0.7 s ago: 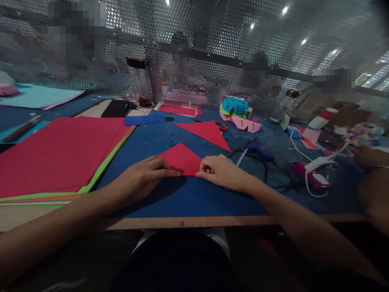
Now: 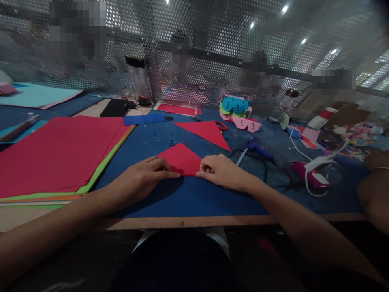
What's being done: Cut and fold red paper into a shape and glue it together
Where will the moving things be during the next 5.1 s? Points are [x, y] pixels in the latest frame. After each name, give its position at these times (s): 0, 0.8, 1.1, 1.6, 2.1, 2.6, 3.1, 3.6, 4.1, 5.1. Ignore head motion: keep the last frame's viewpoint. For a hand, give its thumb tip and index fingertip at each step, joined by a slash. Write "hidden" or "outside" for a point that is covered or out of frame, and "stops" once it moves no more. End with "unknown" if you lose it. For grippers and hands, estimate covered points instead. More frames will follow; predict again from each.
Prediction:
right hand: [196, 174]/[204, 175] [203, 166]/[207, 176] [201, 174]/[206, 175] [199, 175]/[203, 175] [196, 174]/[200, 175] [197, 172]/[201, 175] [197, 172]/[202, 175] [200, 172]/[204, 174] stops

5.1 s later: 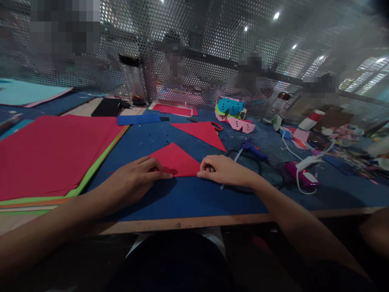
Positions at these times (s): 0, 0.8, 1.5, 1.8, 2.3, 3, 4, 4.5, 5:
right hand: [198, 173]/[204, 175] [202, 171]/[205, 175] [205, 173]/[207, 176] [206, 173]/[208, 176] [207, 174]/[209, 176] [209, 174]/[211, 175] [209, 174]/[215, 174] [210, 174]/[215, 174] [215, 174]/[217, 175]

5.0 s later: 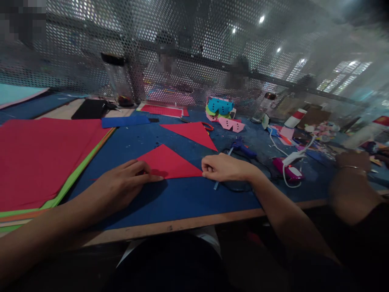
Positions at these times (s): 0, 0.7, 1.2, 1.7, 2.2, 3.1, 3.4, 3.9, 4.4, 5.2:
left hand: [146, 180]/[164, 179] [146, 179]/[164, 178] [148, 172]/[163, 172] [153, 171]/[157, 175] [153, 171]/[158, 173] [148, 170]/[147, 174] [145, 170]/[145, 175] [141, 170]/[140, 174] [131, 171]/[130, 173] [124, 172]/[124, 175]
right hand: [206, 174]/[209, 174] [203, 161]/[200, 161] [176, 175]/[178, 174] stops

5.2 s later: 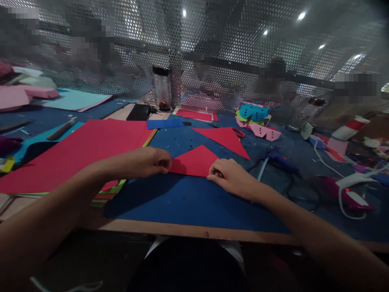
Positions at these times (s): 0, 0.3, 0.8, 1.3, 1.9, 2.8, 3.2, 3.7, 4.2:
left hand: [165, 169]/[164, 172] [161, 170]/[162, 172] [160, 168]/[162, 171] [159, 170]/[160, 174] [155, 171]/[159, 173] [152, 170]/[155, 173] [152, 170]/[155, 173] [164, 174]/[166, 173] [175, 172]/[173, 172]

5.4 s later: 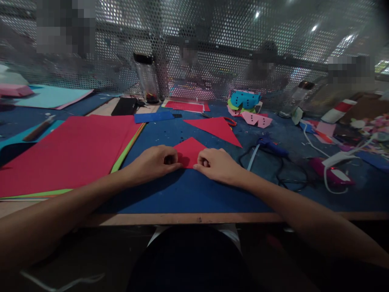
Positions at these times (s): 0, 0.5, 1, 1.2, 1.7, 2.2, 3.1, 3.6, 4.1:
left hand: [182, 163]/[172, 166] [183, 165]/[190, 169] stops
right hand: [195, 165]/[202, 168] [196, 165]/[202, 167] [201, 165]/[203, 167] [203, 165]/[204, 166] [203, 165]/[204, 167] [209, 166]/[206, 167] [209, 163]/[205, 166] [214, 166]/[207, 167] [213, 164]/[209, 164]

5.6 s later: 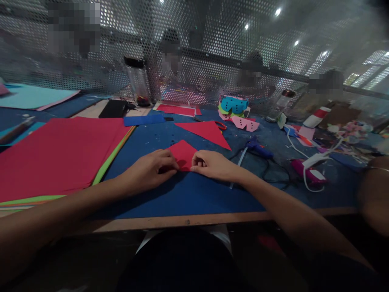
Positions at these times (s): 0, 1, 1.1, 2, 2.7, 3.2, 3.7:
left hand: [176, 170]/[179, 171] [171, 168]/[171, 169] [170, 168]/[170, 170] [160, 168]/[157, 170] [149, 167]/[148, 168] [141, 167]/[140, 167] [135, 166]/[136, 165]

